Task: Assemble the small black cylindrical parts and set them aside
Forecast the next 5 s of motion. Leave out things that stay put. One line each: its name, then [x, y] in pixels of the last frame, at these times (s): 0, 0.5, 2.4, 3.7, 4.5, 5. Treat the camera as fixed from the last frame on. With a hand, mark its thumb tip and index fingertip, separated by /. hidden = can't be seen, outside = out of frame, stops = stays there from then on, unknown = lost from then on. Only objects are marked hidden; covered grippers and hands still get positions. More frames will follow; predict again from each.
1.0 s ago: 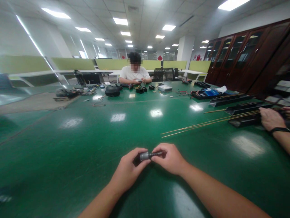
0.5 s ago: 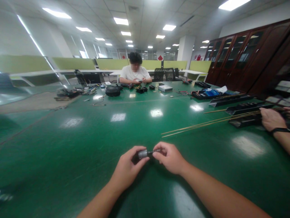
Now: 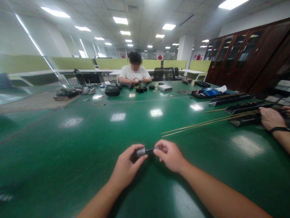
small black and silver cylindrical part with shaft: [142, 152] [137, 147] hidden hidden hidden hidden
left hand: [146, 155]/[144, 149] [141, 149]/[137, 145] [134, 185]/[138, 173] unknown
right hand: [154, 151]/[155, 150] [166, 134]/[164, 144] [144, 172]/[149, 171] [142, 186]/[148, 177] stops

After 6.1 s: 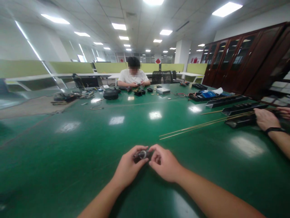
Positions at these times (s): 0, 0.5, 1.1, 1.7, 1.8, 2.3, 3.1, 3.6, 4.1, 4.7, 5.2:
left hand: [146, 159]/[147, 150] [148, 156]/[147, 150] [146, 156]/[145, 144] [148, 158]/[149, 151] [148, 158]/[149, 151] [149, 158]/[150, 151] [148, 158]/[148, 150] [147, 156]/[147, 149] [146, 155]/[145, 147] stops
right hand: [151, 164]/[148, 154] [151, 165]/[145, 152] [152, 160]/[152, 144] [153, 158]/[149, 154] [152, 158]/[149, 154] [152, 157]/[149, 155] [153, 156]/[150, 154] [153, 155]/[152, 153] [154, 153]/[153, 152] stops

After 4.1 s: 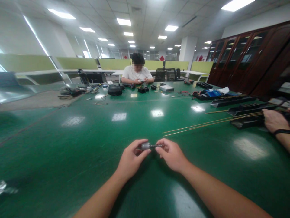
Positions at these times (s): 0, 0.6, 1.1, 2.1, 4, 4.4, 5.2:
small black and silver cylindrical part with shaft: [146, 146] [146, 146] [145, 145] [137, 139] hidden hidden hidden
left hand: [149, 150]/[149, 142] [149, 149]/[148, 142] [148, 149]/[147, 141] [141, 141]/[136, 140] [130, 179]/[133, 161] [141, 171]/[144, 166] unknown
right hand: [157, 149]/[156, 147] [157, 148]/[156, 147] [158, 147]/[156, 146] [161, 139]/[161, 152] [149, 160]/[150, 163] [145, 172]/[148, 172] [147, 169]/[149, 169]

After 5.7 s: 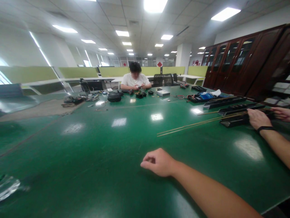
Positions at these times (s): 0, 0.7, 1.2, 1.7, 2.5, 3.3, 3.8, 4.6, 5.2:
small black and silver cylindrical part with shaft: hidden [137, 153] [140, 149] [140, 147] [142, 150] stops
right hand: [141, 166]/[143, 166] [148, 155]/[147, 150] [150, 157]/[147, 147] [148, 158]/[143, 147] [150, 154]/[149, 142] [149, 152]/[147, 150] [150, 151]/[148, 149] [150, 151]/[149, 149] [151, 149]/[150, 149]

